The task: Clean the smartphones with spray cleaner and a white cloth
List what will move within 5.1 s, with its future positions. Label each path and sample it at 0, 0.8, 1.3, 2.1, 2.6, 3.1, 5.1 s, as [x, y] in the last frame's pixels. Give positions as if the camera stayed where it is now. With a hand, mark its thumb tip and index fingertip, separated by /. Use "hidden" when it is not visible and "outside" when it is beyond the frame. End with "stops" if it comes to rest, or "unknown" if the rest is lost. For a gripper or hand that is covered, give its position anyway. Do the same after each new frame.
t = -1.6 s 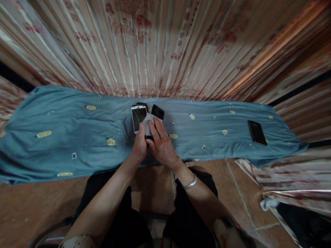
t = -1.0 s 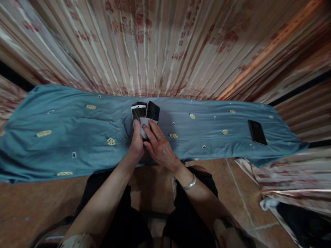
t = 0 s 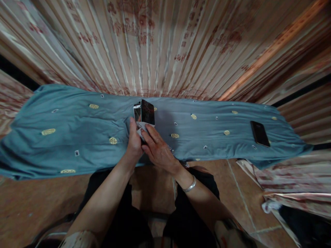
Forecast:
smartphone with blue-purple back: [150, 119] [144, 119] [141, 117] [148, 121] [153, 124] [155, 126] [159, 135]
white cloth: [143, 130] [140, 131] [143, 130] [149, 125] [154, 122] [158, 119] [160, 118]
right hand: [141, 146]/[138, 131] [138, 149]/[135, 133] [142, 145]/[140, 130] [148, 138]/[149, 123] [153, 132]/[155, 119] [158, 130]/[158, 117] [157, 130]/[157, 117]

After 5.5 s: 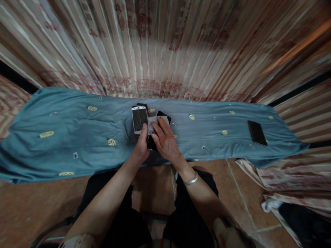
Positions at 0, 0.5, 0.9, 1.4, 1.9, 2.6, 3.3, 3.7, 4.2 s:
smartphone with blue-purple back: [157, 131] [153, 124] [150, 123] [149, 123] [146, 124] [142, 123] [148, 125] [152, 126] [156, 130]
white cloth: [154, 123] [148, 128] [145, 130] [143, 132] [141, 133] [144, 133] [152, 128] [156, 124] [162, 121]
left hand: [145, 123]/[155, 120] [136, 119]/[153, 121] [133, 118]/[148, 123] [130, 118]/[147, 121] [121, 117]/[143, 116] [119, 117]/[140, 113] [128, 118]/[148, 117] [134, 119]/[151, 117] [142, 120]/[157, 119]
right hand: [150, 135]/[149, 123] [143, 142]/[141, 131] [141, 145]/[139, 134] [141, 148]/[136, 136] [139, 150]/[135, 137] [143, 149]/[141, 134] [149, 142]/[148, 128] [155, 137]/[153, 124] [162, 131]/[164, 115]

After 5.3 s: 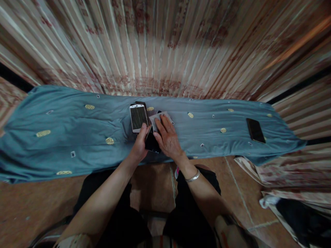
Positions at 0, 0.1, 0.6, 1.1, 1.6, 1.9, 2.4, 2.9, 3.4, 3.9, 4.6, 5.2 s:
smartphone with blue-purple back: [156, 134] [156, 132] [155, 133] [153, 124] [152, 122] [149, 122] [145, 123] [143, 123] [142, 122] [148, 122] [156, 129] [157, 133]
white cloth: [157, 121] [155, 121] [155, 121] [150, 126] [148, 128] [145, 130] [143, 133] [143, 133] [145, 132] [152, 127] [164, 118] [160, 119]
left hand: [146, 121]/[158, 118] [145, 119]/[157, 117] [146, 122]/[158, 119] [140, 120]/[152, 119] [137, 117]/[150, 118] [133, 118]/[147, 118] [124, 116]/[145, 117] [118, 115]/[142, 112] [116, 115]/[142, 113] [124, 116]/[147, 113] [139, 118]/[158, 118] [144, 119]/[159, 117]
right hand: [153, 133]/[153, 119] [151, 135]/[151, 121] [152, 135]/[152, 120] [146, 140]/[145, 127] [143, 144]/[142, 129] [140, 147]/[138, 133] [138, 152]/[134, 138] [141, 152]/[135, 142] [146, 150]/[142, 135] [152, 141]/[151, 124] [163, 125]/[162, 114] [157, 129]/[156, 117]

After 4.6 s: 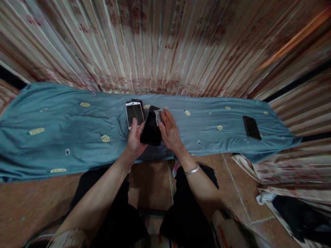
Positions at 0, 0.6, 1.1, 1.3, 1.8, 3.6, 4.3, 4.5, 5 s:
smartphone with blue-purple back: [152, 126] [153, 130] [152, 130] [155, 133] [153, 131] [150, 120] [138, 117] stops
white cloth: [160, 116] [156, 117] [154, 118] [157, 117] [155, 118] [146, 123] [138, 128] [136, 127] [143, 125]
left hand: [134, 115]/[154, 115] [140, 116]/[155, 114] [141, 116]/[154, 113] [147, 119]/[158, 119] [143, 117]/[154, 115] [135, 115]/[146, 118] [114, 110]/[137, 108] [113, 112]/[134, 107] [117, 109]/[136, 110]
right hand: [159, 123]/[158, 111] [153, 127]/[152, 114] [151, 131]/[150, 118] [154, 127]/[154, 114] [150, 131]/[150, 117] [140, 142]/[138, 124] [133, 149]/[129, 132] [134, 149]/[132, 130] [139, 142]/[145, 120]

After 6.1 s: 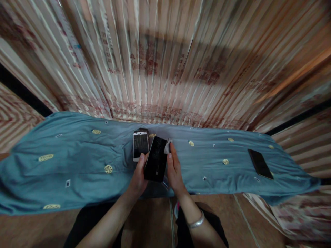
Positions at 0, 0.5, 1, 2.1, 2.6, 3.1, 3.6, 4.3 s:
smartphone with blue-purple back: [156, 159] [153, 154] [150, 154] [153, 152] [157, 155] [161, 164] [160, 166] [158, 166]
white cloth: [167, 147] [162, 150] hidden [164, 155] [166, 151] [162, 153] [165, 149] [165, 149]
left hand: [145, 151]/[159, 152] [148, 151]/[149, 142] [149, 153]/[144, 141] [160, 161]/[146, 142] [165, 165]/[158, 147] [166, 165]/[167, 164] [162, 163]/[169, 167] [158, 161]/[162, 167]
right hand: [168, 155]/[170, 142] [165, 158]/[163, 146] unknown

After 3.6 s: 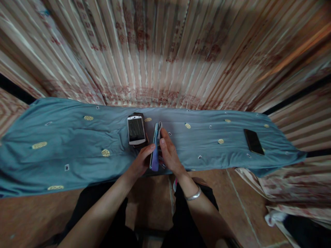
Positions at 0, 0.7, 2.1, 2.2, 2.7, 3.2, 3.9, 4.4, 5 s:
smartphone with blue-purple back: [155, 147] [153, 147] [152, 146] [152, 146] [155, 147] [156, 146] [151, 143] [149, 143] [151, 149]
left hand: [157, 144]/[164, 148] [152, 142]/[158, 148] [152, 142]/[152, 142] [151, 141]/[152, 141] [155, 143]/[156, 144] [158, 145]/[160, 146] [148, 136]/[153, 138] [147, 138]/[150, 137] [153, 142]/[156, 142]
right hand: [161, 139]/[158, 127] [160, 138]/[157, 126] [153, 147]/[155, 127] [152, 148]/[154, 127] [158, 142]/[158, 125] [165, 136]/[158, 126] [153, 146]/[153, 130] [149, 149]/[152, 130] [148, 153]/[151, 131]

